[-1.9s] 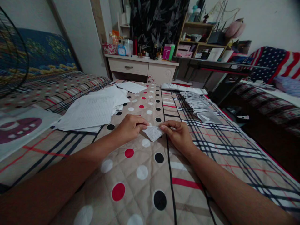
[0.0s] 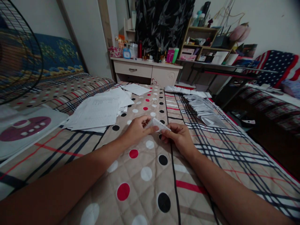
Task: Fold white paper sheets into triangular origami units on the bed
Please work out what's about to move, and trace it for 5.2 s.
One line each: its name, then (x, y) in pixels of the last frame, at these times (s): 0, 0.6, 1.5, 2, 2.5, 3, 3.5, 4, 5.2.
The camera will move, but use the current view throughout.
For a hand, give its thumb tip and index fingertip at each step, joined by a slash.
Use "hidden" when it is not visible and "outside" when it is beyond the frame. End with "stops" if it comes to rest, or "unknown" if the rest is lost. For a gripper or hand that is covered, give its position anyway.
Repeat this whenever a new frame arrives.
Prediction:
small folded white paper origami piece: (157, 125) (155, 128) (160, 123) (151, 126) (156, 132) (164, 134) (161, 128) (157, 126) (158, 128)
left hand: (160, 128)/(155, 125) (149, 115)/(139, 126) (160, 128)/(160, 117) (154, 129)/(159, 123) (155, 129)/(156, 135) (162, 142)/(167, 132) (159, 139)/(158, 133) (161, 135)/(155, 133) (158, 127)/(158, 128)
right hand: (160, 130)/(163, 135) (162, 127)/(166, 139) (165, 124)/(167, 134) (154, 131)/(160, 142) (160, 131)/(160, 132) (164, 131)/(164, 134) (162, 128)/(164, 135) (161, 126)/(160, 129) (157, 131)/(160, 137)

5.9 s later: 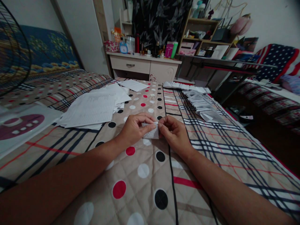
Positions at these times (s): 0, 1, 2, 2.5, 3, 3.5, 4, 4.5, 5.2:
small folded white paper origami piece: (153, 131) (148, 131) (153, 127) (149, 130) (160, 114) (156, 120) (157, 122) (159, 118) (161, 124)
left hand: (156, 125)/(156, 127) (157, 129)/(152, 111) (155, 123)/(153, 124) (156, 115)/(147, 130) (148, 107)/(147, 122) (158, 119)/(147, 130) (160, 128)/(153, 131) (160, 127)/(154, 127) (157, 126)/(148, 135)
right hand: (157, 124)/(159, 128) (153, 131)/(155, 136) (157, 125)/(161, 137) (153, 128)/(160, 141) (166, 117)/(164, 130) (153, 128)/(154, 139) (158, 121)/(161, 132) (159, 119)/(159, 128) (164, 116)/(163, 127)

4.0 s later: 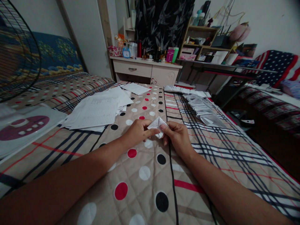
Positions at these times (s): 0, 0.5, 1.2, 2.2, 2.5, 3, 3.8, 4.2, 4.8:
small folded white paper origami piece: (158, 125) (161, 122) (162, 127) (154, 126) (155, 130) (155, 130) (155, 130) (156, 127) (156, 131)
left hand: (161, 131)/(154, 134) (161, 130)/(156, 130) (158, 129)/(150, 138) (155, 122)/(155, 119) (157, 123)/(157, 124) (157, 123)/(160, 123) (156, 123)/(159, 124) (149, 119)/(152, 119) (156, 125)/(158, 126)
right hand: (160, 124)/(163, 134) (160, 122)/(160, 131) (165, 119)/(165, 130) (159, 126)/(158, 127) (158, 126)/(156, 128) (161, 125)/(159, 127) (161, 125)/(160, 128) (165, 125)/(162, 128) (163, 128)/(163, 129)

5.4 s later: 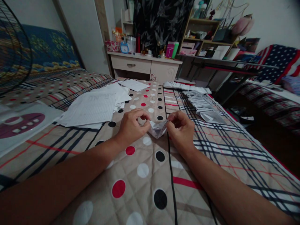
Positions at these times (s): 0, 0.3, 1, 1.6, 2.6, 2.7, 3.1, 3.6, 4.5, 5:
small folded white paper origami piece: (158, 128) (159, 128) (158, 128) (160, 128) (161, 128) (160, 128) (159, 129) (154, 128) (157, 122) (155, 122)
left hand: (146, 121)/(149, 121) (151, 124)/(147, 127) (152, 127)/(147, 128) (149, 129)/(148, 129) (153, 134)/(154, 132) (152, 132)/(153, 131) (152, 131)/(152, 132) (154, 135)/(152, 130) (155, 128)/(148, 124) (155, 125)/(151, 119)
right hand: (169, 123)/(169, 123) (168, 123)/(169, 122) (170, 129)/(162, 125) (165, 135)/(158, 124) (171, 126)/(163, 122) (171, 128)/(160, 122) (162, 133)/(157, 126) (161, 127)/(158, 128) (158, 127)/(162, 119) (158, 126)/(159, 124)

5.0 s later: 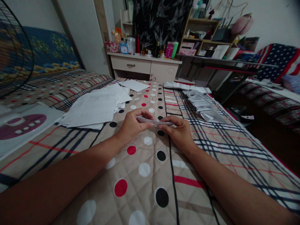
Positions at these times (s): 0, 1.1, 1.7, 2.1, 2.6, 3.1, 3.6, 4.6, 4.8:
small folded white paper origami piece: (155, 122) (154, 122) (154, 122) (155, 125) (155, 132) (154, 129) stops
left hand: (155, 124)/(151, 119) (151, 125)/(153, 115) (153, 126)/(154, 113) (159, 118)/(156, 124) (158, 129)/(155, 128) (153, 127)/(153, 128) (151, 125)/(152, 127) (148, 124)/(135, 129) (147, 125)/(142, 124)
right hand: (159, 126)/(159, 124) (160, 123)/(157, 122) (160, 123)/(160, 124) (160, 124)/(160, 125) (155, 129)/(157, 132) (157, 127)/(159, 127) (160, 123)/(161, 125) (165, 124)/(167, 126) (167, 124)/(169, 124)

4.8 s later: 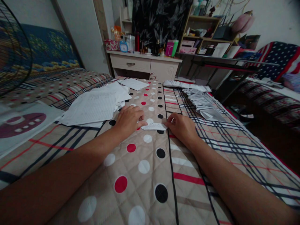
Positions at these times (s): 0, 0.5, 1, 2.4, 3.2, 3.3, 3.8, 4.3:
small folded white paper origami piece: (154, 126) (153, 127) (156, 122) (155, 120) (157, 122) (155, 121) (157, 125) (158, 124)
left hand: (147, 123)/(142, 122) (151, 137)/(152, 125) (151, 121)/(153, 122) (143, 107)/(135, 119) (150, 121)/(154, 115) (148, 119)/(153, 115) (152, 121)/(150, 127) (150, 122)/(153, 124)
right hand: (167, 122)/(169, 122) (165, 133)/(156, 125) (158, 123)/(158, 124) (164, 118)/(170, 127) (164, 116)/(164, 127) (162, 119)/(161, 125) (164, 120)/(163, 122) (165, 120)/(164, 125)

